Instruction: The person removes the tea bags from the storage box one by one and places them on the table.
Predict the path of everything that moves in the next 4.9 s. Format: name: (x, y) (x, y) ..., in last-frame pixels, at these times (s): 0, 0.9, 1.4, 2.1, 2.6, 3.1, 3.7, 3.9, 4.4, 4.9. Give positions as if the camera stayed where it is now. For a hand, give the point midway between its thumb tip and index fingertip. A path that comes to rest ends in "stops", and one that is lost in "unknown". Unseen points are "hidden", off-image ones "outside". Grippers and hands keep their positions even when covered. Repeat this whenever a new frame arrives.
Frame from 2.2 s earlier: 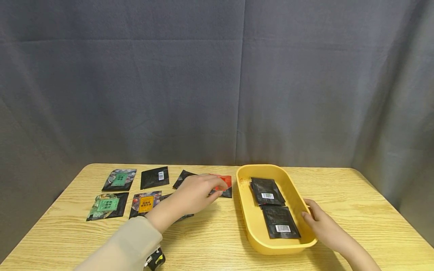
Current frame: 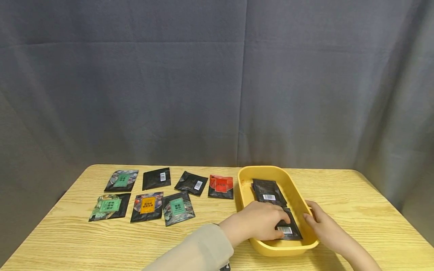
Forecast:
red and black tea bag: (288, 227) (288, 227) (290, 220) (290, 216) (286, 218) (288, 212) (278, 198) (272, 196) (246, 186) (223, 178)
left hand: (283, 225) (284, 230) (286, 220) (285, 214) (280, 213) (283, 206) (276, 193) (269, 190) (246, 180) (223, 171)

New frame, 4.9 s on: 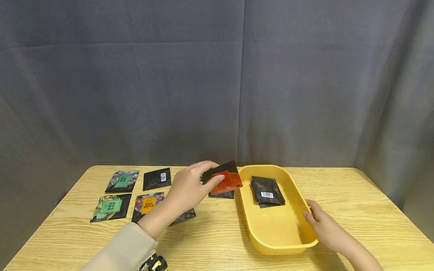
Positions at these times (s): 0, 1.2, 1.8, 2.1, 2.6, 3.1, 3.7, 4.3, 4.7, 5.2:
red and black tea bag: (223, 178) (220, 208) (220, 215) (217, 219) (209, 206) stops
left hand: (223, 170) (223, 193) (222, 198) (221, 202) (226, 193) (238, 183) (255, 188) (266, 187) (268, 190) (266, 193)

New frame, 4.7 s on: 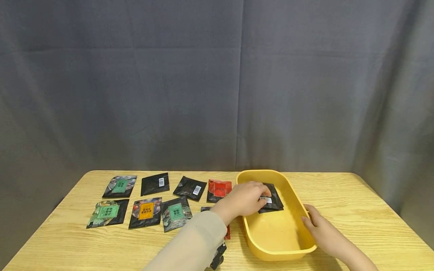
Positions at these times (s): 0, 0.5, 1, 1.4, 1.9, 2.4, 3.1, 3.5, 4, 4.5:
green-label black tea bag: (272, 196) (272, 196) (272, 196) (273, 195) (273, 194) (275, 192) (284, 193) (272, 206) (239, 212) (196, 220)
left hand: (266, 194) (265, 197) (265, 197) (265, 193) (262, 189) (266, 186) (274, 188) (261, 197) (232, 207) (199, 217)

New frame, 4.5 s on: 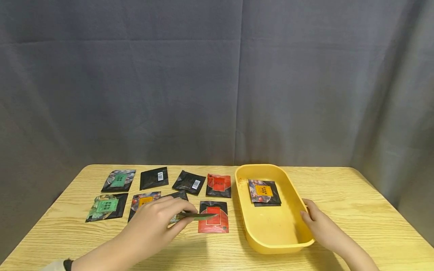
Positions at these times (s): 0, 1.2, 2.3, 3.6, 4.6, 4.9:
green-label black tea bag: (195, 216) (126, 212) (94, 241) (102, 240) stops
left hand: (197, 212) (130, 198) (98, 232) (149, 231) (239, 218) (249, 211)

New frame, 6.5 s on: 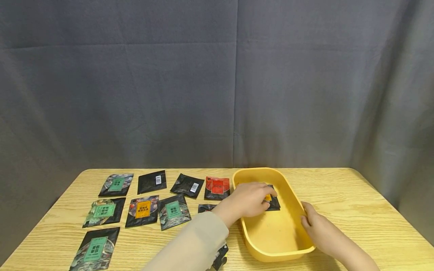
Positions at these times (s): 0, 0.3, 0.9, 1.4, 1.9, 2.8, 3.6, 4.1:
orange-label black tea bag: (269, 197) (269, 197) (270, 197) (272, 194) (274, 192) (279, 189) (272, 203) (243, 210)
left hand: (270, 195) (268, 197) (266, 197) (266, 191) (267, 186) (271, 183) (266, 196) (240, 203)

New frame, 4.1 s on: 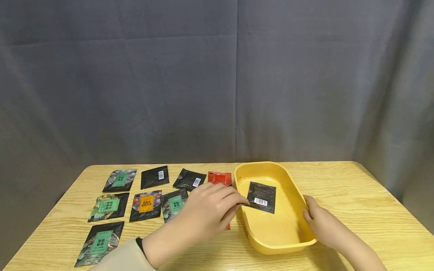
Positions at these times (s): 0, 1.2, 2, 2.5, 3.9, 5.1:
orange-label black tea bag: (244, 204) (190, 221) (148, 229) (145, 235) (133, 234) (133, 234)
left hand: (241, 197) (188, 213) (153, 226) (151, 240) (158, 233) (195, 222)

